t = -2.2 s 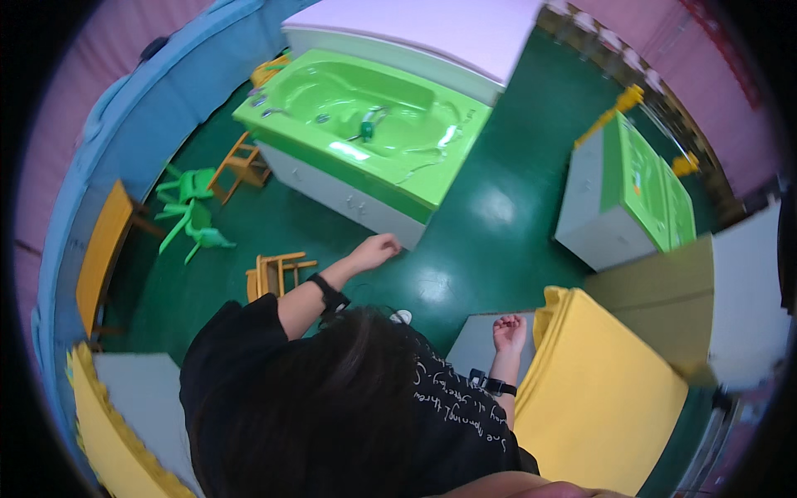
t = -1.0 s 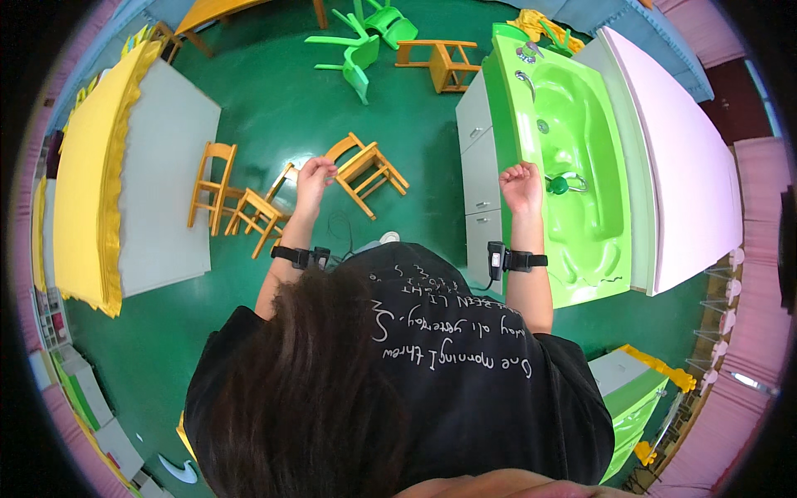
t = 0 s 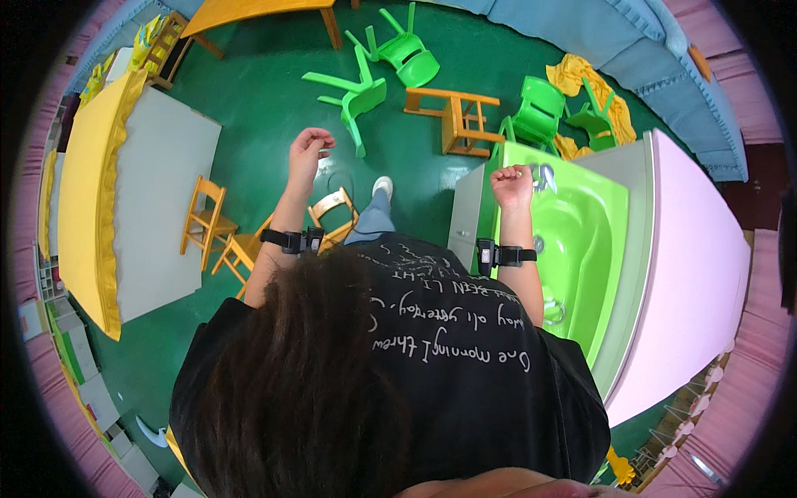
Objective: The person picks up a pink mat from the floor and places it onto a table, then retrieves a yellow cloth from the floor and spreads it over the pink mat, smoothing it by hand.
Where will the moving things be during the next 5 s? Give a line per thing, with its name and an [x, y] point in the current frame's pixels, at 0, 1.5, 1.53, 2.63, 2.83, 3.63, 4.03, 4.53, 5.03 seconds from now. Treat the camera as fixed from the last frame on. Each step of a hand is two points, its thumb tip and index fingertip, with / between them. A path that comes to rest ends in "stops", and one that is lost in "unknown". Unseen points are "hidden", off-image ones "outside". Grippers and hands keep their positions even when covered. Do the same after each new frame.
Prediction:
large yellow ruffled cloth: [574, 73] [574, 73] [574, 73] [574, 73] [574, 73] [574, 73] [598, 87] [652, 58] [674, 63]
left hand: [322, 139]/[327, 134] outside outside outside [593, 9]/[593, 12] [568, 65]/[567, 67] [575, 62]/[574, 63] [648, 50]/[651, 57] [659, 47]/[661, 50]
right hand: [516, 163]/[518, 171] [613, 79]/[612, 79] [615, 82]/[614, 81] [647, 67]/[645, 66] [648, 81]/[646, 78] [567, 61]/[566, 58] [581, 62]/[580, 60] [632, 61]/[628, 59] [688, 68]/[689, 71]

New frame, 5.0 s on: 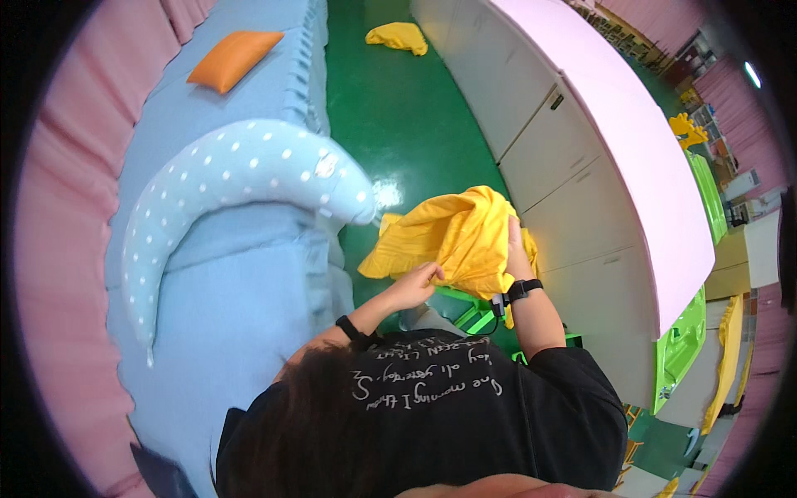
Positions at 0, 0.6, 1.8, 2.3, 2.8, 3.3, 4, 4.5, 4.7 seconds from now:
large yellow ruffled cloth: [458, 237] [564, 139] hidden [497, 57] [498, 66] [494, 59] [428, 13] [373, 4] outside
left hand: [431, 284]/[439, 279] [433, 155]/[435, 158] [336, 67]/[339, 68] [350, 38]/[352, 40] [396, 33]/[397, 35] [414, 31]/[415, 33] [397, 5]/[401, 10] outside outside
right hand: [501, 216]/[492, 203] [621, 100]/[602, 88] unknown

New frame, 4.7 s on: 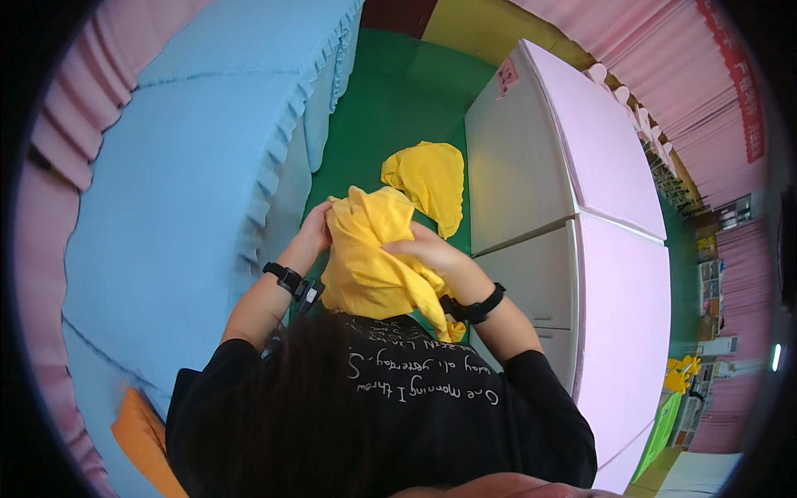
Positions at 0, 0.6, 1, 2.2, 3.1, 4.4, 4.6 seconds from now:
large yellow ruffled cloth: [371, 253] [421, 52] [406, 10] [585, 29] [584, 125] [562, 51] [555, 52]
left hand: [336, 203]/[351, 201] [368, 10]/[374, 13] outside [595, 3]/[606, 2] [526, 54]/[531, 60] [537, 46]/[535, 52] [547, 51]/[545, 56]
right hand: [386, 243]/[372, 229] [479, 62]/[466, 72] [460, 8]/[451, 13] [608, 36]/[611, 40] [543, 115]/[542, 128] [538, 46]/[544, 47] [532, 41]/[538, 43]

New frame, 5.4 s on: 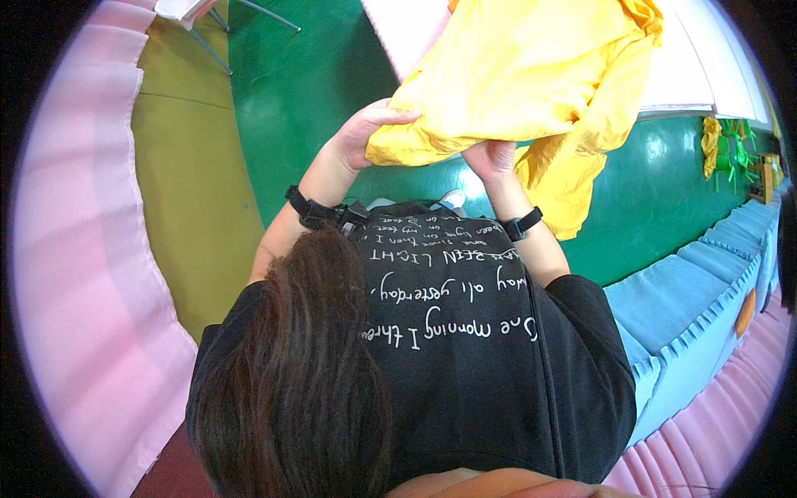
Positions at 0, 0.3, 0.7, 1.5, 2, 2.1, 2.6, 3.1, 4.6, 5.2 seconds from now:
large yellow ruffled cloth: [529, 81] [506, 84] [458, 119] [441, 123] [466, 102] [476, 79] [505, 72] [491, 91] outside outside
left hand: [414, 106]/[439, 102] [386, 72]/[413, 64] [375, 71]/[394, 64] [353, 74]/[379, 79] [384, 118]/[409, 110] [411, 70]/[431, 62] [405, 46]/[417, 39] [410, 118]/[422, 105] [277, 64]/[282, 61] outside
right hand: [516, 120]/[476, 88] [523, 148]/[500, 108] [469, 190]/[477, 162] [474, 234]/[469, 225] [515, 202]/[514, 175] [583, 178]/[576, 154] [597, 150]/[593, 132] [509, 159]/[498, 143] [399, 10]/[438, 10] [417, 14]/[441, 23]

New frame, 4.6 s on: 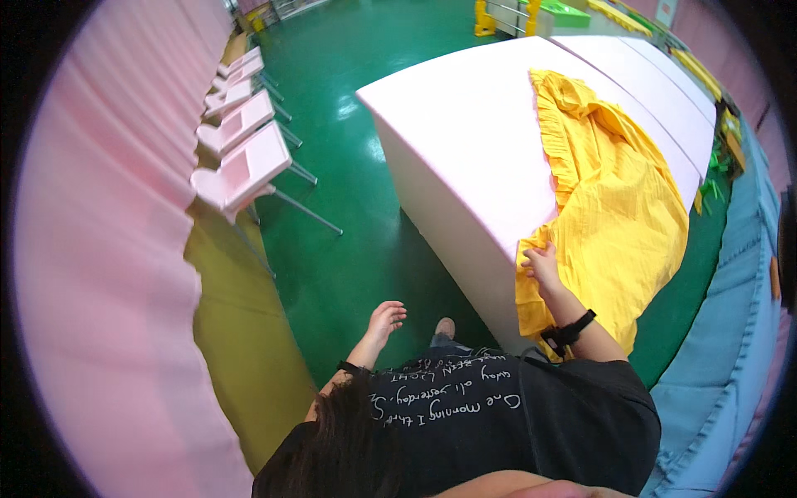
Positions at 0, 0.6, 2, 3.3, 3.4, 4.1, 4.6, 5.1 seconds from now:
large yellow ruffled cloth: [608, 212] [599, 200] [567, 200] [561, 155] [557, 152] [508, 141] [513, 143] [457, 100]
left hand: [395, 304]/[398, 300] [453, 175]/[460, 177] [478, 116]/[483, 120] [501, 112]/[507, 111] [497, 109]/[504, 108] [418, 103]/[416, 98] [443, 87]/[443, 76] [390, 84]/[403, 85]
right hand: [526, 251]/[545, 239] [536, 251]/[547, 251] [548, 310]/[569, 306] [491, 205]/[523, 195] [489, 200]/[521, 186] [492, 221]/[498, 215] [469, 248]/[478, 241] [457, 155]/[469, 144]

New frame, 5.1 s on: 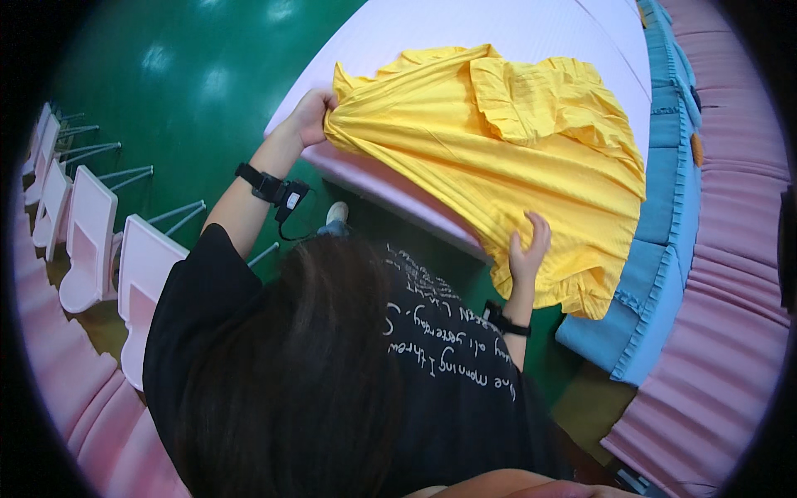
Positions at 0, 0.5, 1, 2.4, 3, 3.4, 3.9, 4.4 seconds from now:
large yellow ruffled cloth: [511, 156] [510, 156] [481, 147] [438, 145] [445, 160] [466, 189] [476, 205] [445, 199]
left hand: [341, 106]/[361, 97] [342, 83]/[352, 82] [281, 103]/[281, 95] [289, 129]/[298, 127] [294, 115]/[308, 116] [342, 152]/[360, 153] [351, 154]/[363, 162] [338, 142]/[351, 148]
right hand: [517, 233]/[528, 216] [495, 214]/[518, 201] [510, 222]/[518, 224] [379, 195]/[365, 194] [390, 228]/[390, 210] [474, 273]/[479, 255] [451, 290]/[457, 280] [437, 268]/[436, 255]

